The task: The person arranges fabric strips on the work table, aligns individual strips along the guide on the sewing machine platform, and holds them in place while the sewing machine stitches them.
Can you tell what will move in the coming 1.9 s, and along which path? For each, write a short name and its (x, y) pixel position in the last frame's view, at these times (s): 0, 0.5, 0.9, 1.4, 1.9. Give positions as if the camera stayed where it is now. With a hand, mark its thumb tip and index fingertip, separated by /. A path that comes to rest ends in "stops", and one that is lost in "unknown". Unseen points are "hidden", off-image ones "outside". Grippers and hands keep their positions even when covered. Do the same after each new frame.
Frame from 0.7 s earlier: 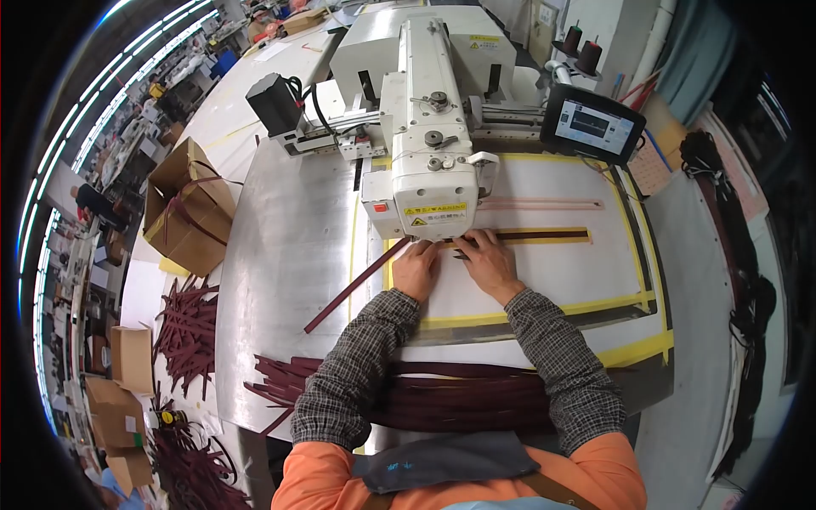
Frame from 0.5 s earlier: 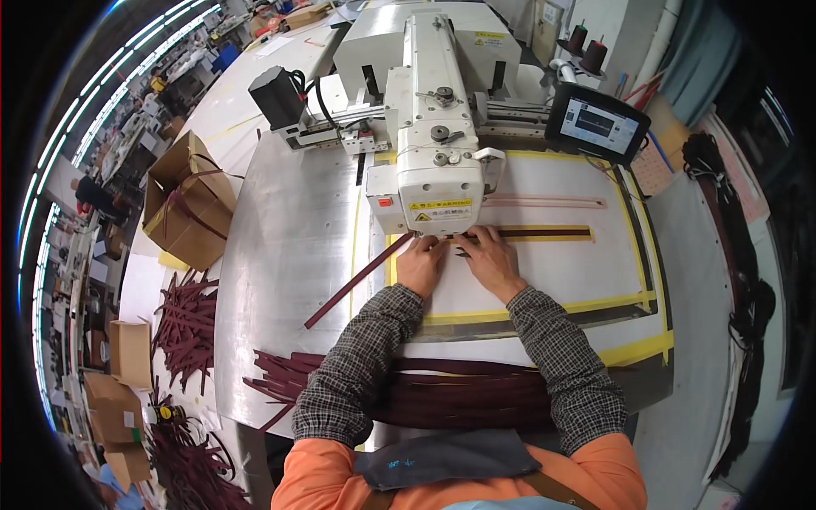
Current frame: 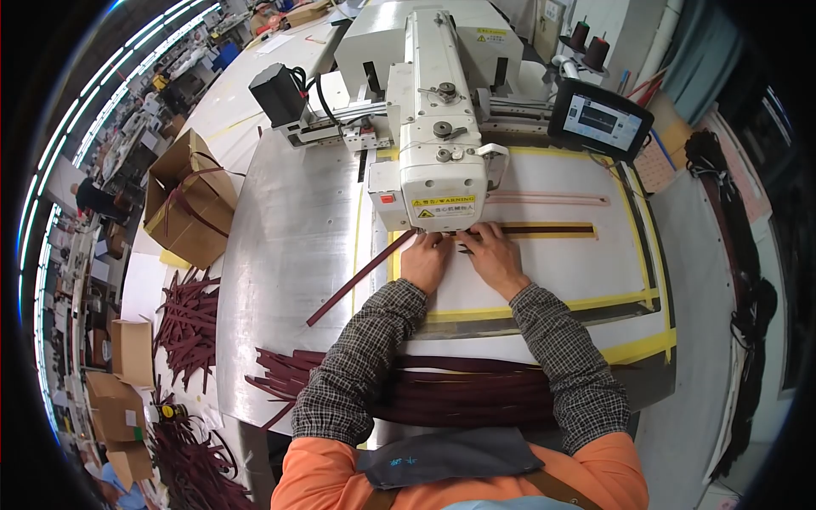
maroon fabric strip: (506, 229) (504, 229) (491, 230) (470, 232) (459, 232)
small black thread snips: (467, 251) (469, 251) (470, 251) (493, 250) (475, 254)
left hand: (444, 249)/(449, 239) (440, 251)/(444, 240) (430, 247)/(434, 232) (419, 250)/(418, 233) (432, 253)/(427, 232)
right hand: (471, 251)/(460, 234) (474, 252)/(468, 234) (471, 256)/(468, 234) (491, 253)/(497, 232) (475, 257)/(479, 232)

